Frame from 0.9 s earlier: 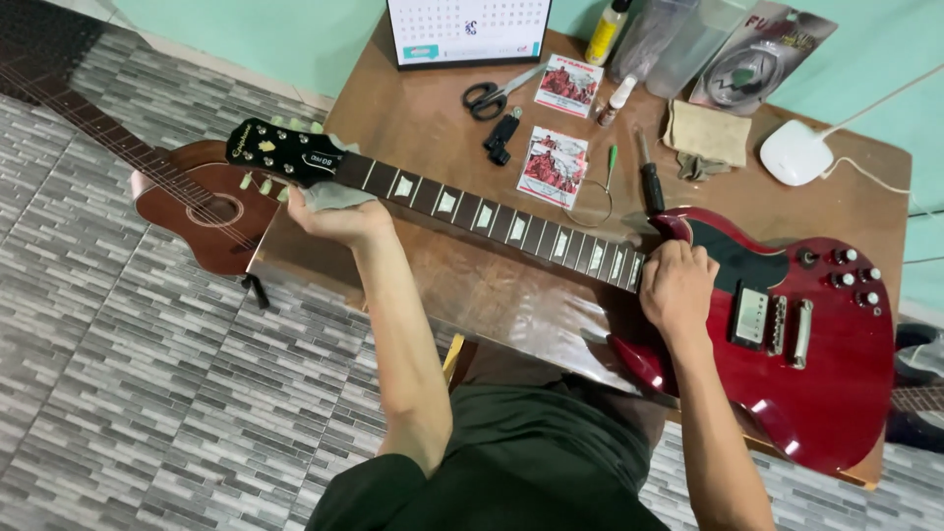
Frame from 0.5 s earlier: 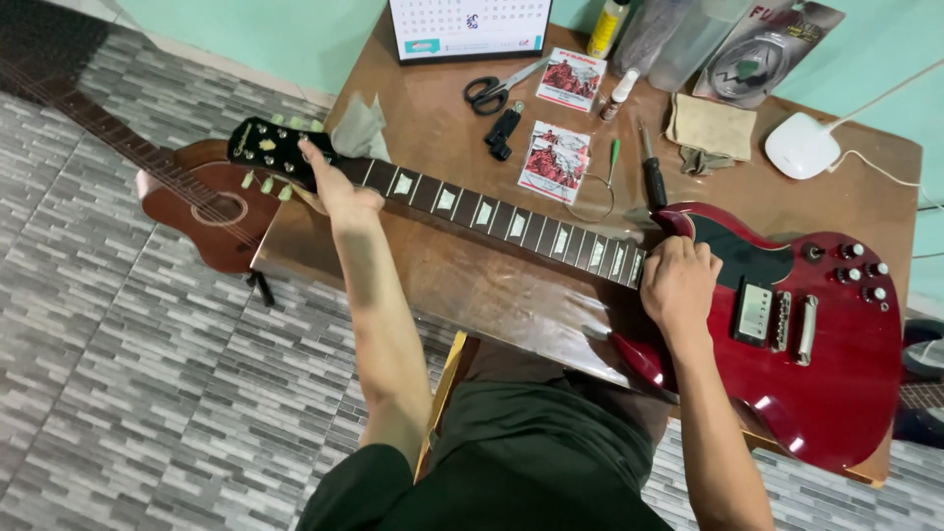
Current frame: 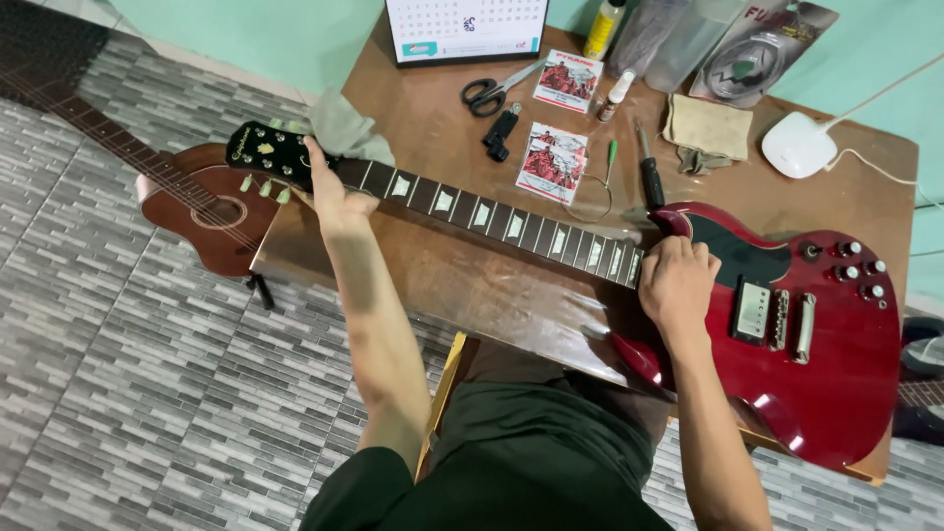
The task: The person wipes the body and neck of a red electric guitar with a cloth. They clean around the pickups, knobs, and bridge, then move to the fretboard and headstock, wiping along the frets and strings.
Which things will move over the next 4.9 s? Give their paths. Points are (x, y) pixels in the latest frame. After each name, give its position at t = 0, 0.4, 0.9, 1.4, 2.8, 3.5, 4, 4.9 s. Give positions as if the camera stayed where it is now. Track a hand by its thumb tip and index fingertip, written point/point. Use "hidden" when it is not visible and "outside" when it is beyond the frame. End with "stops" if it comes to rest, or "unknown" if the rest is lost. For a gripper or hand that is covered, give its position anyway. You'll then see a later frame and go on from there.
grey cleaning cloth: (348, 134) (361, 190) (383, 224) (394, 223) (477, 220) (474, 215) (546, 279) (372, 181)
left hand: (304, 141)/(347, 147) (312, 164)/(338, 172) (380, 221)/(384, 233) (360, 204)/(376, 197) (449, 212)/(427, 211) (417, 217)/(442, 195) (538, 253)/(537, 251) (350, 186)/(367, 160)
right hand: (657, 256)/(659, 261) (656, 251)/(659, 258) (593, 285)/(633, 246) (594, 286)/(633, 246) (592, 287)/(639, 255) (615, 270)/(632, 251) (615, 269)/(630, 249) (626, 270)/(632, 251)

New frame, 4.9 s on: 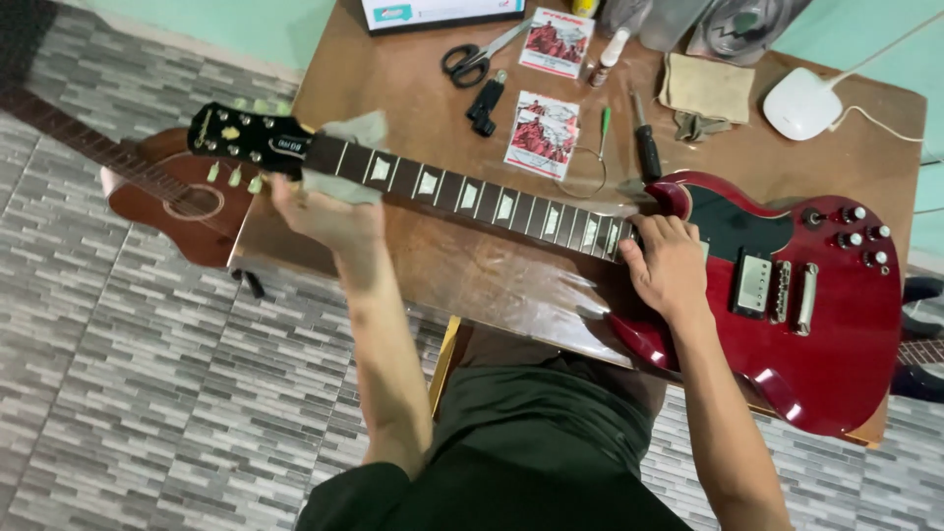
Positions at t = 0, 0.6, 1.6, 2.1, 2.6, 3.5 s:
grey cleaning cloth: (348, 162) (611, 284) (340, 170) (456, 257) (452, 246) (452, 246)
left hand: (325, 170)/(341, 139) (578, 226)/(632, 244) (293, 135)/(306, 126) (476, 247)/(464, 259) (412, 119)/(378, 92) (426, 129)/(370, 52)
right hand: (624, 244)/(630, 222) (685, 234)/(637, 208) (659, 240)/(635, 220) (602, 247)/(627, 219) (810, 234)/(817, 220) (900, 309)/(887, 315)

